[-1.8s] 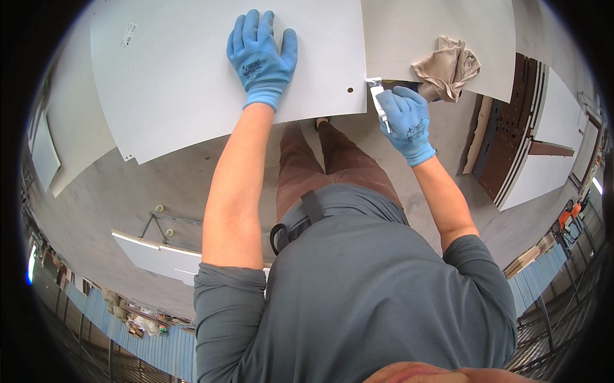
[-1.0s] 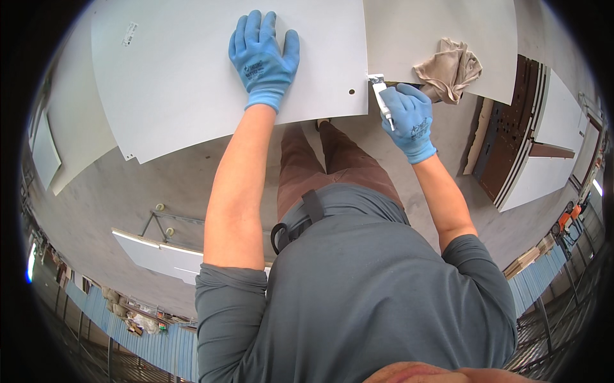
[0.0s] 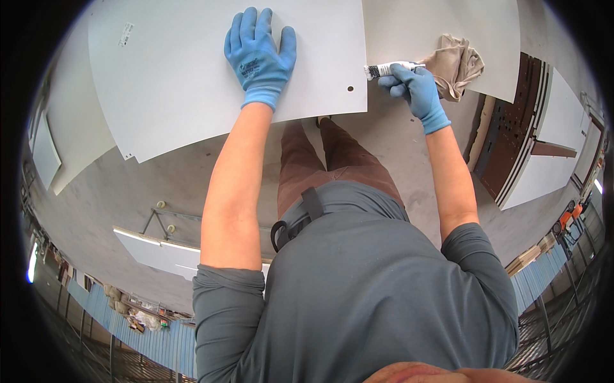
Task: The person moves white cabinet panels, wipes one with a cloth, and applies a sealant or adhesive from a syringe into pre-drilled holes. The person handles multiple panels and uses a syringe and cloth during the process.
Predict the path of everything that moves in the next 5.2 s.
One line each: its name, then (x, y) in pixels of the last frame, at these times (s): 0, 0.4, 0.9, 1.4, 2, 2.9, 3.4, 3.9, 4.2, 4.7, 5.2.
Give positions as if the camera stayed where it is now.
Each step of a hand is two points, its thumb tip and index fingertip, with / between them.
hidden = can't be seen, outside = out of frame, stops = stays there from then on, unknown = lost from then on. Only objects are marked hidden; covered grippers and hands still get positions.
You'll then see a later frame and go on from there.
small white sealant tube with nozzle: (390, 69) (390, 66) (393, 68) (379, 88) (380, 99) (378, 90) (382, 91) (380, 97) (379, 97) (383, 94) (384, 88)
right hand: (394, 65)/(385, 71) (392, 61)/(384, 67) (396, 64)/(390, 67) (387, 94)/(380, 79) (390, 102)/(382, 89) (389, 96)/(380, 82) (392, 97)/(383, 82) (392, 103)/(385, 87) (389, 102)/(382, 87) (391, 101)/(384, 83) (390, 95)/(386, 78)

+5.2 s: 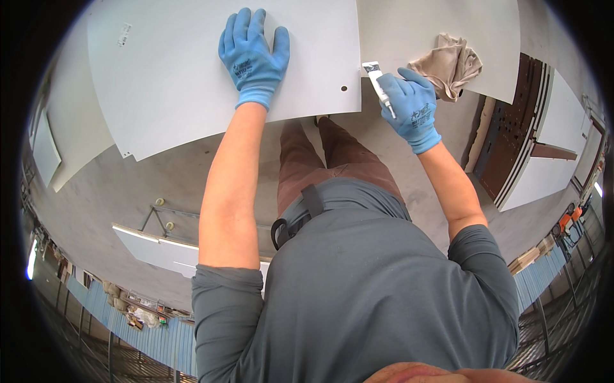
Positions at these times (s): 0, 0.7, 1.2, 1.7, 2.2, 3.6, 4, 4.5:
small white sealant tube with nozzle: (379, 87) (428, 89) (453, 99) (471, 84) (485, 57) (474, 28) (448, 40) (459, 38)
left hand: (283, 29)/(263, 14) (348, 84)/(309, 29) (392, 158)/(405, 98) (381, 124)/(372, 82) outside (452, 81)/(450, 55) outside unknown
right hand: (384, 95)/(380, 77) (419, 86)/(418, 80) (445, 95)/(445, 87) (464, 81)/(460, 77) (482, 54)/(469, 52) (473, 28)/(459, 27) (448, 42)/(444, 50) outside/(400, 4)

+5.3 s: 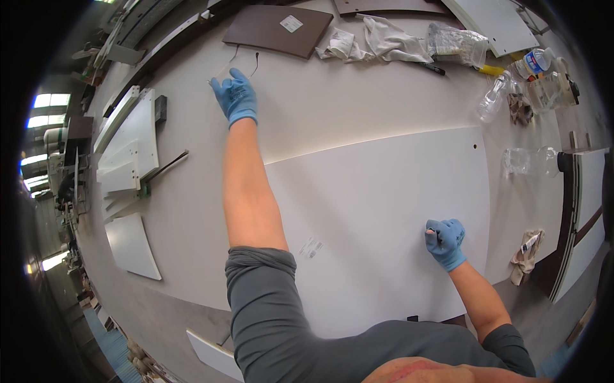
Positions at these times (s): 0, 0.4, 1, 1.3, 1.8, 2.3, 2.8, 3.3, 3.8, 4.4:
thin brown-framed eyeglasses: (228, 77) (300, 178) (482, 361) outside outside outside hidden hidden hidden hidden
left hand: (238, 87)/(231, 72) (300, 171)/(275, 150) (479, 345)/(474, 356) (435, 382)/(419, 376) outside outside/(522, 372) unknown
right hand: (427, 226)/(430, 231) (427, 229)/(427, 224) (484, 348)/(480, 345) outside outside unknown

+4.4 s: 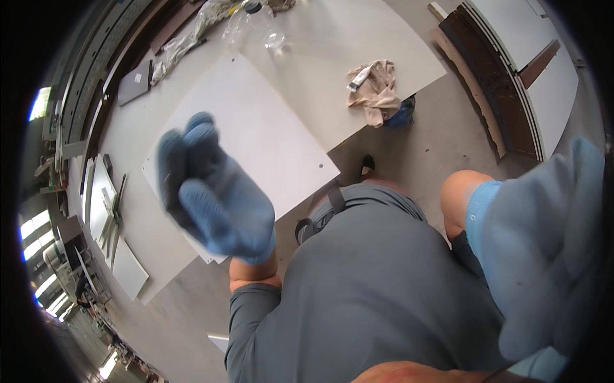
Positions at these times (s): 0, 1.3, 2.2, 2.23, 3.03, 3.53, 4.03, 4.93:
small white sealant tube with nozzle: (360, 79) (358, 74) (330, 130) (330, 131) (331, 137) (354, 142) (362, 139) (367, 151)
left hand: (186, 199)/(161, 140) (332, 159)/(334, 148) (345, 152)/(347, 152) (345, 154)/(348, 156) (351, 164)/(347, 160) (353, 149)/(360, 150) (357, 145)/(358, 142) (365, 151)/(371, 144)
right hand: (574, 285)/(565, 256) (366, 72)/(360, 66) (325, 123)/(327, 135) (324, 125)/(326, 136) (330, 139)/(325, 143) (363, 128)/(348, 130) (372, 125)/(358, 126) (374, 134)/(362, 138)

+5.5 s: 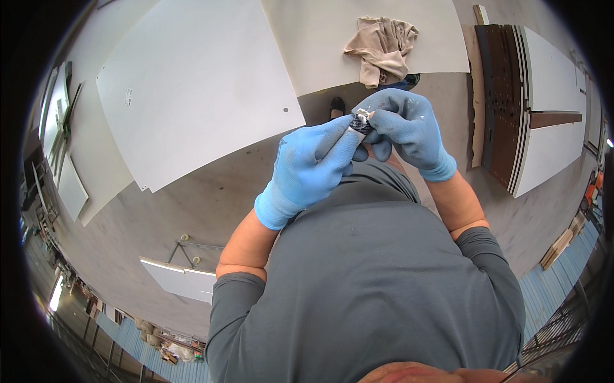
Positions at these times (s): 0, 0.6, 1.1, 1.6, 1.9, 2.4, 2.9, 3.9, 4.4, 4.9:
small white sealant tube with nozzle: (357, 130) (362, 135) (363, 132) (364, 127) (364, 126) (364, 126) (368, 126) (376, 132) (368, 137) (373, 143)
left hand: (355, 136)/(364, 120) (357, 144)/(365, 135) (358, 140)/(364, 124) (356, 138)/(364, 124) (355, 139)/(365, 121) (357, 138)/(366, 122) (365, 135)/(369, 129) (368, 141)/(375, 129) (365, 142)/(371, 134) (367, 146)/(372, 141)
right hand: (369, 112)/(355, 116) (370, 120)/(359, 122) (371, 112)/(362, 123) (373, 110)/(364, 120) (372, 109)/(363, 119) (369, 108)/(364, 119) (375, 109)/(370, 122) (380, 114)/(375, 127) (394, 104)/(384, 114) (387, 104)/(379, 111)

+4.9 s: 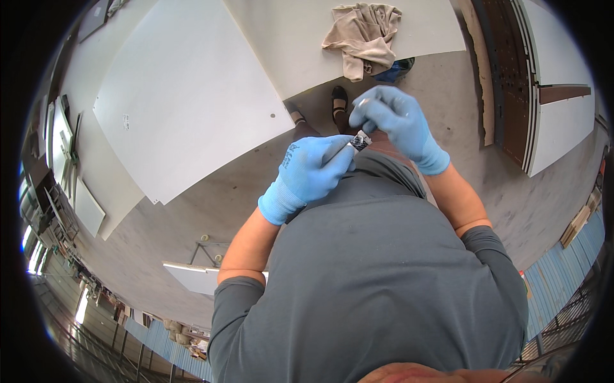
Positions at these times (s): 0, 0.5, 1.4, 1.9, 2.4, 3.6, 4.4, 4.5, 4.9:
small white sealant tube with nozzle: (356, 145) (341, 125) (311, 120) (336, 110) (339, 111) (348, 108) (359, 118) stops
left hand: (349, 150)/(356, 142) (335, 126)/(348, 119) (303, 104)/(326, 104) (335, 108)/(343, 103) (337, 110)/(344, 105) (344, 110)/(347, 97) (352, 125)/(360, 106) stops
right hand: (365, 102)/(359, 109) (372, 108)/(358, 109) (372, 101)/(367, 102) (361, 100)/(348, 94) (367, 90)/(354, 91) (371, 96)/(353, 98) (373, 107)/(361, 113) stops

